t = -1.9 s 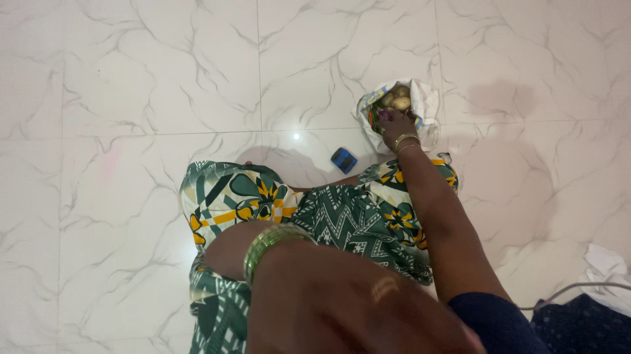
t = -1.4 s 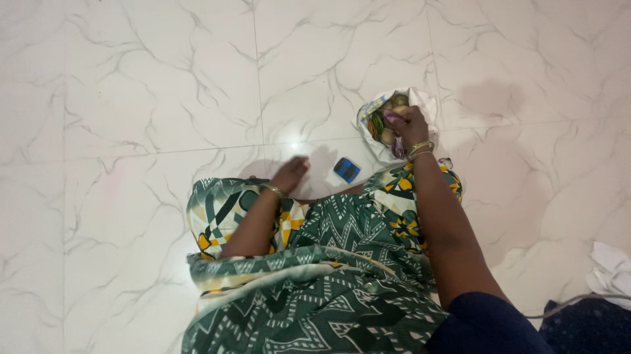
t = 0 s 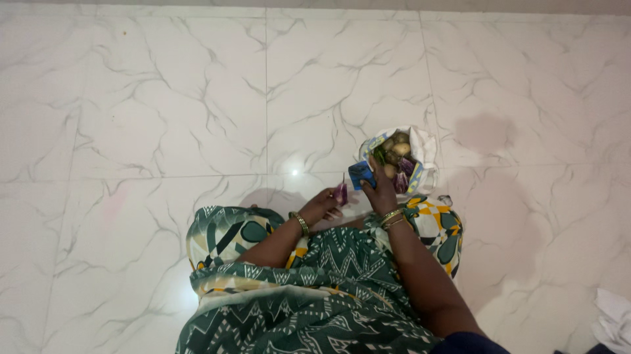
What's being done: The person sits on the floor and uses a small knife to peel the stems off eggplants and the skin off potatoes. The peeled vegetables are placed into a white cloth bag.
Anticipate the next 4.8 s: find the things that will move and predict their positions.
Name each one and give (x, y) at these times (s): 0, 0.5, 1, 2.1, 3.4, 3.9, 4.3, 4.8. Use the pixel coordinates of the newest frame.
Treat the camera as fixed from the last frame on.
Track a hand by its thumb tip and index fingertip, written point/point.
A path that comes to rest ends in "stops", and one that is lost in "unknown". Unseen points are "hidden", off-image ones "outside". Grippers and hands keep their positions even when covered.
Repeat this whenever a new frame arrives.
small purple striped eggplant: (341, 193) (332, 187) (336, 189) (320, 182) (331, 182) (324, 180) stops
small blue and black peeling tool: (361, 176) (352, 180) (354, 185) (333, 198) (345, 194) (331, 197) (345, 197) (339, 194)
left hand: (338, 198)/(340, 192) (335, 194)/(331, 184) (339, 198)/(335, 186) (325, 193)/(321, 183) (333, 192)/(329, 178) (328, 192)/(324, 181) stops
right hand: (363, 183)/(370, 160) (343, 189)/(346, 172) (348, 189)/(343, 174) (337, 197)/(329, 182) (343, 187)/(339, 176) (338, 193)/(328, 179) (341, 188)/(337, 180) (339, 192)/(334, 177)

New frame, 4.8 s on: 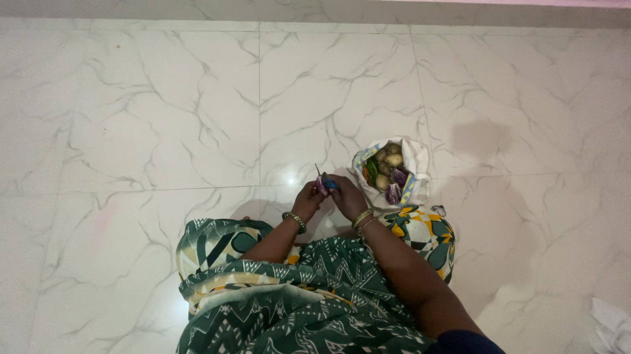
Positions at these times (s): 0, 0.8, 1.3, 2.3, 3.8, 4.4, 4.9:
small purple striped eggplant: (321, 185) (317, 181) (323, 181) (318, 175) (335, 187) (324, 175) (327, 181)
small blue and black peeling tool: (330, 184) (329, 187) (333, 182) (329, 186) (342, 174) (330, 181) (336, 177)
left hand: (324, 192)/(322, 184) (319, 186)/(314, 177) (321, 191)/(319, 176) (314, 181)/(315, 171) (331, 190)/(336, 184) (321, 181)/(323, 173) (323, 183)/(325, 173)
right hand: (334, 192)/(329, 177) (332, 193)/(328, 179) (338, 189)/(335, 175) (334, 193)/(327, 177) (345, 180)/(341, 167) (337, 187)/(330, 173) (340, 186)/(334, 170)

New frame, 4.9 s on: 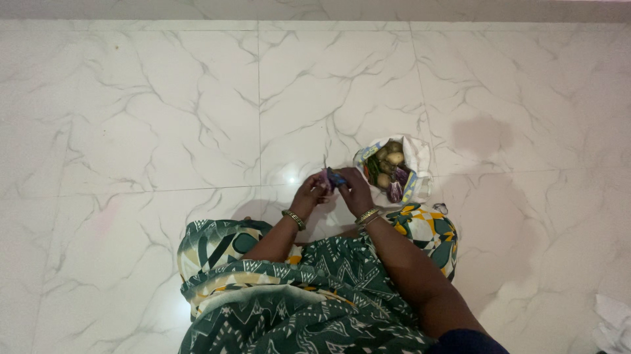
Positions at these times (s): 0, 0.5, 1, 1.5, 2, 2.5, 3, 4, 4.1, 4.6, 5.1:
small purple striped eggplant: (327, 182) (334, 188) (323, 174) (338, 190) (319, 173) (336, 190) (321, 174) (319, 175) (320, 176) (334, 188) (322, 178)
small blue and black peeling tool: (336, 178) (341, 175) (332, 182) (344, 173) (330, 184) (344, 174) (331, 185) (329, 190) (329, 189) (344, 179) (334, 187)
left hand: (324, 183)/(326, 174) (328, 189)/(332, 181) (321, 181)/(321, 171) (331, 192)/(336, 183) (319, 180)/(318, 168) (332, 196)/(337, 183) (318, 180)/(319, 170) (317, 182)/(318, 170) (317, 183)/(318, 171) (329, 193)/(334, 184) (320, 184)/(320, 173)

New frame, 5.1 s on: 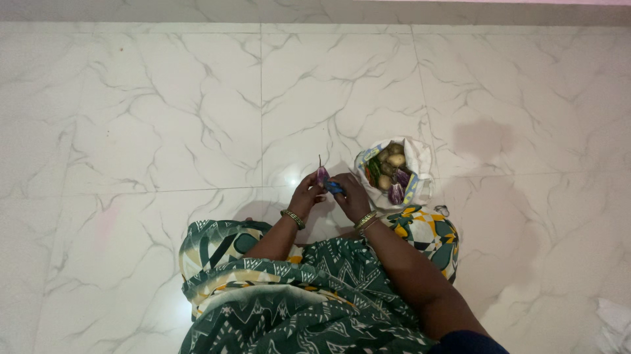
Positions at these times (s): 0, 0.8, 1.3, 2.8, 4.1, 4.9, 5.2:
small purple striped eggplant: (322, 177) (331, 184) (322, 176) (316, 172) (281, 153) (285, 156) (289, 153)
small blue and black peeling tool: (334, 187) (343, 177) (336, 183) (343, 177) stops
left hand: (321, 184)/(321, 172) (330, 191)/(330, 180) (323, 183)/(323, 174) (318, 179)/(309, 165) (287, 162)/(276, 152) (295, 162)/(281, 148) (327, 198)/(328, 186)
right hand: (336, 193)/(332, 179) (343, 184)/(341, 172) (337, 190)/(334, 177) (344, 183)/(342, 171) (344, 185)/(343, 173) (346, 183)/(347, 167) (346, 181)/(346, 166)

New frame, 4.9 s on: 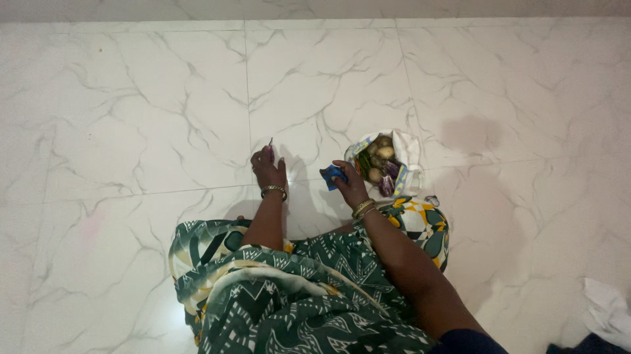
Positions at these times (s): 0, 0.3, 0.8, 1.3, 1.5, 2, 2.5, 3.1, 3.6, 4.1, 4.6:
small blue and black peeling tool: (333, 176) (332, 176) (318, 179) (329, 183) (325, 183) (328, 180) (391, 146) (392, 140) (396, 140) (339, 180) (333, 187)
pale yellow potato: (385, 152) (385, 152) (385, 152) (385, 152) (385, 152) (385, 152) hidden hidden hidden (329, 183) (319, 184)
left hand: (281, 161)/(267, 147) (316, 195)/(316, 183) (311, 181)/(315, 171) (323, 187)/(325, 176) (320, 188)/(323, 176) (318, 172)/(316, 162) (329, 188)/(321, 178) (333, 197)/(329, 189) (333, 199)/(330, 193) (327, 188)/(325, 176) (315, 181)/(315, 179)
right hand: (334, 179)/(334, 164) (334, 177)/(333, 163) (333, 182)/(336, 162) (338, 178)/(337, 175) (331, 186)/(332, 179) (327, 191)/(328, 171) (395, 147)/(402, 134) (380, 155)/(388, 142) (378, 157)/(397, 142) (331, 193)/(336, 178) (329, 198)/(330, 182)

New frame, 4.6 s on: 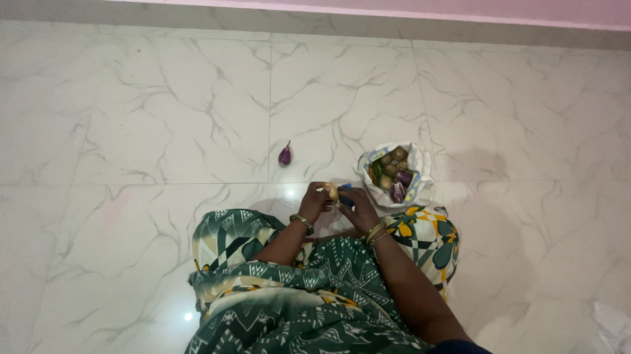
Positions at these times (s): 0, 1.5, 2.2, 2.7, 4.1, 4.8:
small blue and black peeling tool: (345, 196) (340, 186) (330, 186) (325, 188) (324, 191) (331, 192)
pale yellow potato: (331, 192) (334, 197) (328, 195) (318, 186) hidden (321, 186)
left hand: (327, 188)/(327, 186) (330, 203)/(332, 191) (326, 201)/(325, 189) (319, 192)/(317, 184) (324, 200)/(321, 188) (323, 193)/(316, 182)
right hand: (339, 206)/(342, 191) (341, 188)/(339, 180) (337, 194)/(332, 182) (330, 197)/(328, 186) (327, 199)/(326, 189) (333, 195)/(334, 185)

